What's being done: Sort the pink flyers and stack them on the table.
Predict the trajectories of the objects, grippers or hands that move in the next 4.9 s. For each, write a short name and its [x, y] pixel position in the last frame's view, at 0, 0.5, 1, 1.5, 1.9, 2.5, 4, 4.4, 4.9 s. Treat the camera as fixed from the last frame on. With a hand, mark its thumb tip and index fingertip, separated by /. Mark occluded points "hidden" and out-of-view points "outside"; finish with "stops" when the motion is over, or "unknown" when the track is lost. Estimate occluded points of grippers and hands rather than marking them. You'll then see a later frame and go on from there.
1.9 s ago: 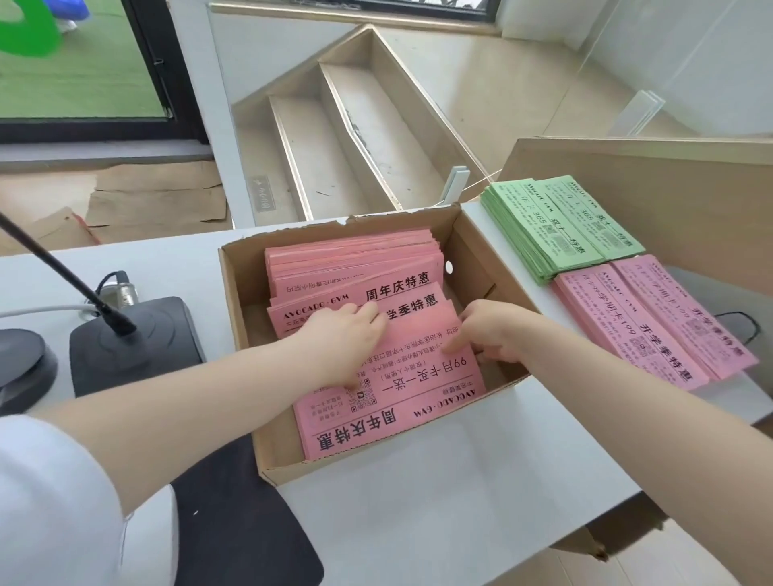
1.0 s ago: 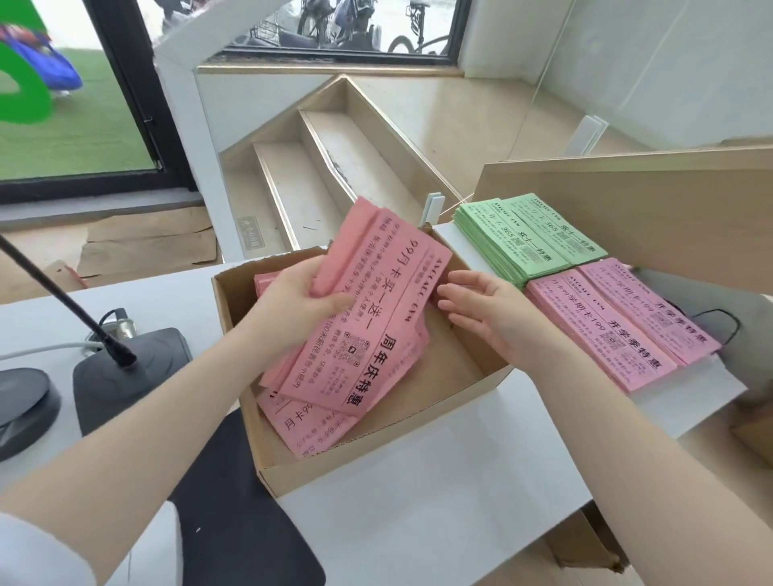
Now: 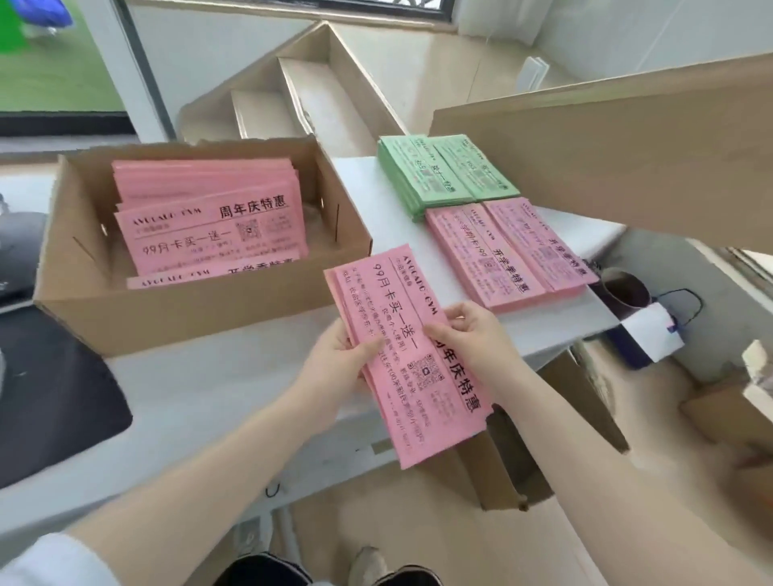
bundle of pink anniversary flyers: [408, 353] [443, 344] [431, 330] [434, 331] [421, 329] [416, 332] [421, 328] [424, 327] [441, 337]
left hand: [383, 336]/[389, 321] [422, 348]/[423, 330] [450, 293]/[436, 293] [425, 299]/[420, 297] [425, 287]/[418, 295] [428, 303]/[418, 294] [416, 283]/[420, 284] [425, 284]/[425, 285] [424, 299]/[428, 279]
right hand: [423, 324]/[434, 321] [465, 317]/[470, 315] [442, 311]/[438, 292] [443, 310]/[430, 311] [434, 316]/[428, 318] [430, 310]/[411, 312] [444, 306]/[432, 309] [450, 311]/[451, 312] [454, 327]/[445, 293]

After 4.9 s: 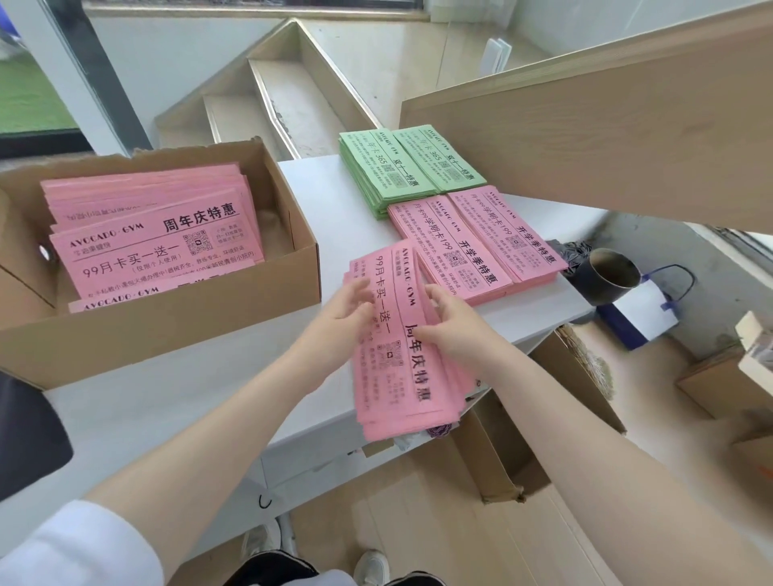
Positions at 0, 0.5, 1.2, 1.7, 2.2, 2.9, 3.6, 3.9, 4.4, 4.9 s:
bundle of pink anniversary flyers: [399, 341] [363, 324] [382, 323] [401, 310] [474, 254] [448, 245] [449, 246] [447, 253] [448, 259] [446, 245]
left hand: [376, 303]/[382, 281] [327, 324]/[330, 309] [341, 343]/[345, 320] [359, 316]/[371, 308] [418, 244]/[422, 241] [422, 227]/[414, 210] [423, 220]/[399, 210] [411, 220]/[399, 204] [418, 212]/[392, 199] [377, 183]/[383, 163]
right hand: [413, 329]/[402, 295] [403, 309]/[390, 296] [434, 330]/[431, 300] [444, 295]/[451, 290] [518, 267]/[512, 256] [480, 255]/[486, 242] [464, 218]/[460, 199] [422, 199]/[412, 183] [446, 216]/[448, 194] [384, 184]/[372, 181]

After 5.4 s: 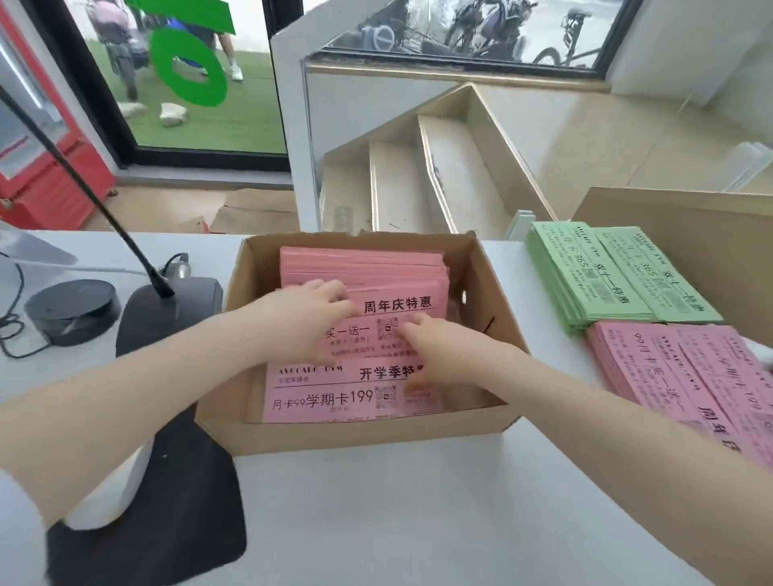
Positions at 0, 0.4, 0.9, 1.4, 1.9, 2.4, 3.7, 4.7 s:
bundle of pink back-to-school flyers: [353, 389] [354, 409] [352, 340] [355, 388] [371, 312] [578, 396] [753, 483] outside
left hand: [342, 363]/[366, 305] [322, 332]/[367, 281] [354, 334]/[358, 282] [321, 384]/[336, 339] [347, 290]/[355, 273] [499, 376]/[525, 364] [648, 442]/[650, 423] [763, 386]/[702, 345]
right hand: [402, 382]/[401, 337] [416, 410]/[406, 344] [417, 327]/[427, 284] [405, 345]/[407, 311] [435, 301]/[430, 297] [669, 372]/[702, 342] outside outside

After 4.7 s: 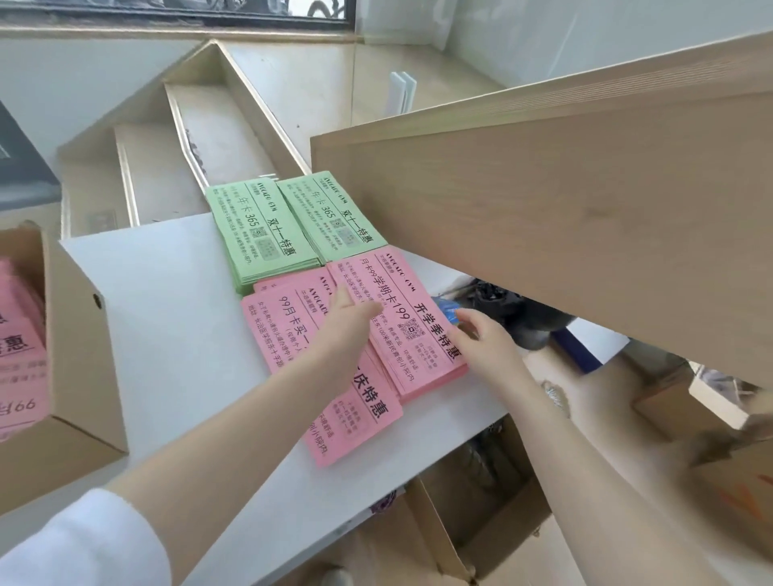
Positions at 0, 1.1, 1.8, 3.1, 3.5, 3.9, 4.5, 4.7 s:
bundle of pink anniversary flyers: [308, 350] [323, 363] [323, 353] [322, 360] stops
left hand: [374, 304]/[343, 279] [369, 458]/[293, 346] [300, 325]/[275, 306] [380, 311]/[348, 257] [391, 327]/[356, 259] [402, 397]/[430, 312] [399, 369]/[419, 325] [399, 366]/[431, 335]
right hand: [447, 327]/[450, 311] [368, 442]/[354, 345] [337, 328]/[350, 298] [400, 268]/[404, 258] [394, 264]/[379, 264] [425, 340]/[430, 292] [443, 363]/[443, 311] [442, 382]/[448, 307]

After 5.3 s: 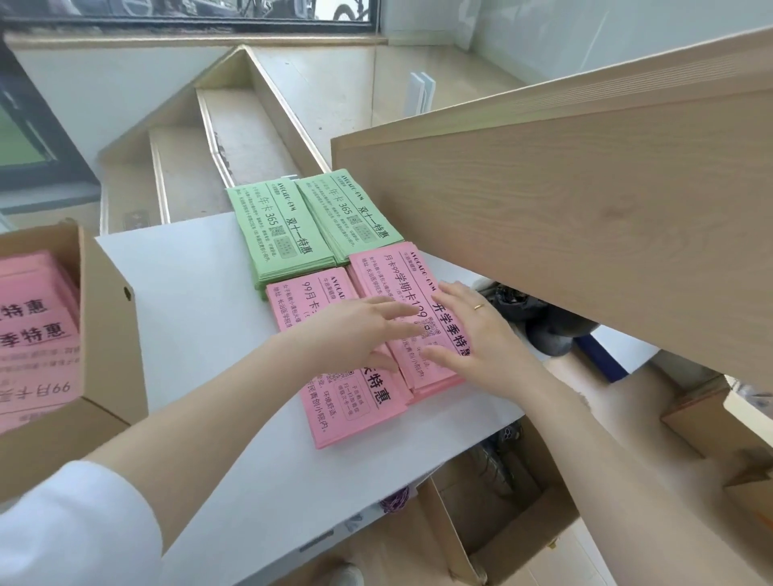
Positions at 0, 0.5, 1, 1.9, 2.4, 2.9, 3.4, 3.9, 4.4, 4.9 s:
thick bundle of mixed pink flyers: [36, 356] [36, 356] [137, 374] [153, 352] [148, 357] [146, 362] [172, 278] [255, 390] [230, 416] [228, 414]
left hand: [405, 361]/[430, 321] outside/[4, 338] outside outside outside outside outside outside outside outside
right hand: [417, 346]/[429, 287] [54, 357]/[47, 343] [40, 359]/[73, 343] [26, 324]/[41, 298] [29, 342]/[6, 351] outside outside [183, 467]/[190, 424] [206, 481]/[192, 460] [167, 485]/[172, 460]

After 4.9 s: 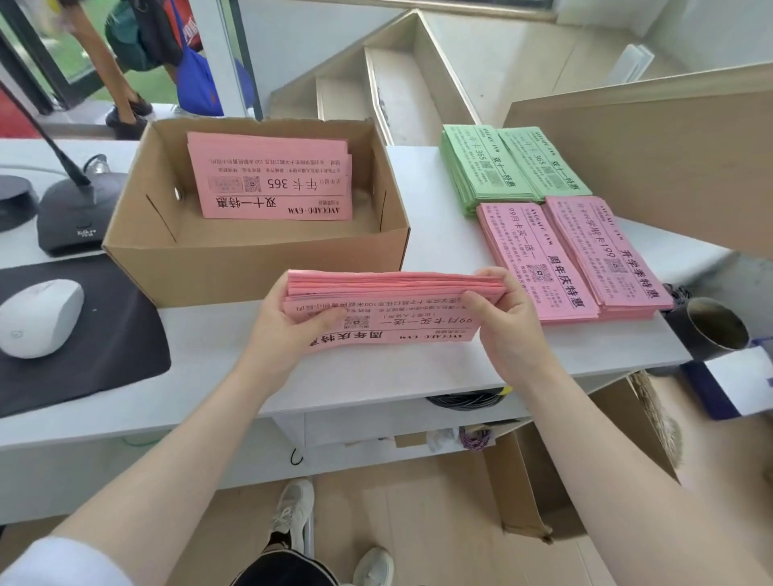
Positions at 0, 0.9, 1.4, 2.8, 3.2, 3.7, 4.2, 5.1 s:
thick bundle of mixed pink flyers: [393, 308] [375, 354] [368, 357] [381, 353] [409, 368] [395, 349] [399, 351] [378, 388]
left hand: [347, 314]/[328, 284] [349, 386]/[335, 336] [337, 363]/[319, 300] [307, 330]/[319, 341] [370, 357]/[377, 363] [382, 366]/[380, 351] [315, 336]/[314, 320] [321, 415]/[310, 385]
right hand: [456, 296]/[468, 279] [374, 373]/[372, 328] [391, 334]/[384, 350] [426, 312]/[414, 306] [439, 381]/[433, 382] [454, 366]/[448, 341] [448, 315]/[428, 298] [446, 353]/[438, 330]

